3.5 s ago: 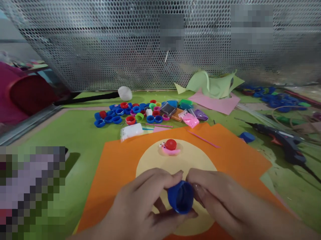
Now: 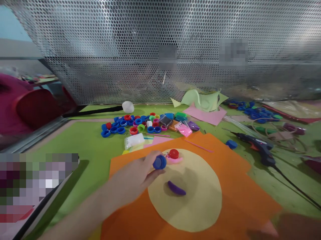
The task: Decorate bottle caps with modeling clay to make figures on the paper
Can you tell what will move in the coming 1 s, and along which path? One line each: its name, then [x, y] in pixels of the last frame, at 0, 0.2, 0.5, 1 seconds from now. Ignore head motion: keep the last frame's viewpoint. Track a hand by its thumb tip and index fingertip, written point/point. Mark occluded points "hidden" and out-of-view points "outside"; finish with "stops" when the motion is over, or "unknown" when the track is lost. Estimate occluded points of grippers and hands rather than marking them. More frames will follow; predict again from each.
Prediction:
blue bottle cap shell: [160, 162] [162, 167] [169, 169] [159, 165]
left hand: [162, 168]/[163, 159] [166, 173]/[169, 162] [170, 175]/[178, 160] [168, 164]/[164, 171]

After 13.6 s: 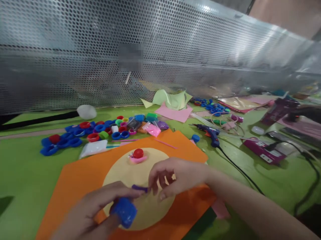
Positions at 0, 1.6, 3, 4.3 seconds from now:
blue bottle cap shell: [124, 211] [129, 219] [127, 208] [149, 174]
left hand: [127, 205]/[134, 197] [139, 208]/[140, 182] [134, 197]/[136, 174] [132, 202]/[139, 169]
right hand: [157, 204]/[151, 191] [145, 185]/[142, 180] [225, 205]/[210, 184] [152, 182]/[146, 172]

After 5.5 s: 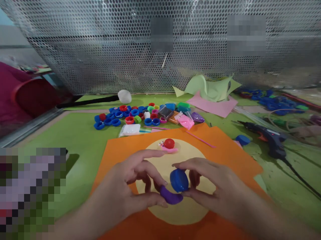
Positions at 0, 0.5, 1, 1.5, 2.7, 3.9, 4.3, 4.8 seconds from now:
blue bottle cap shell: [179, 180] [178, 183] [177, 185] [177, 187] [178, 187] [178, 182] [179, 180] [175, 181]
purple clay roll: [171, 197] [170, 198] [169, 195] [170, 197] [167, 194] [167, 186] [168, 186] [165, 186]
left hand: [167, 196]/[166, 156] [167, 198]/[165, 157] [167, 191]/[163, 156] [164, 188]/[164, 154] [177, 211]/[170, 180] [174, 210]/[161, 171] [173, 196]/[151, 197] [162, 178]/[157, 190]
right hand: [185, 188]/[175, 171] [187, 192]/[174, 174] [183, 193]/[175, 177] [184, 197]/[175, 181] [182, 199]/[176, 182] [184, 190]/[177, 175] [189, 182]/[177, 170] [183, 187]/[176, 173]

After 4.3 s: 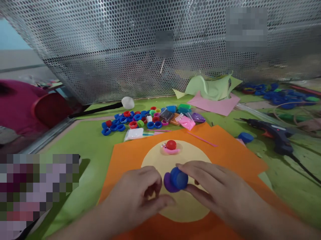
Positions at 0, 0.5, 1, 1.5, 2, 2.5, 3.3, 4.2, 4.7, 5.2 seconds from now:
blue bottle cap shell: [179, 178] [176, 179] [175, 185] [179, 184] [180, 187] [180, 184] [179, 186] [170, 150] [167, 161] [166, 163]
purple clay roll: [169, 183] [167, 184] [166, 190] [169, 189] [168, 192] [169, 189] [168, 190] [162, 153] [160, 164] [158, 165]
left hand: [174, 194]/[155, 195] [164, 177]/[160, 188] [163, 175]/[159, 193] [168, 225]/[165, 164] [170, 211]/[165, 153] [174, 217]/[159, 189] [181, 215]/[173, 205] [161, 179]/[150, 179] [162, 172]/[155, 179] [160, 178]/[157, 181]
right hand: [188, 179]/[178, 169] [183, 184]/[177, 172] [187, 189]/[175, 175] [188, 192]/[180, 177] [189, 192]/[180, 178] [188, 191]/[180, 175] [186, 195]/[181, 178] [176, 156]/[170, 146] [172, 164]/[168, 155] [171, 168]/[168, 158]

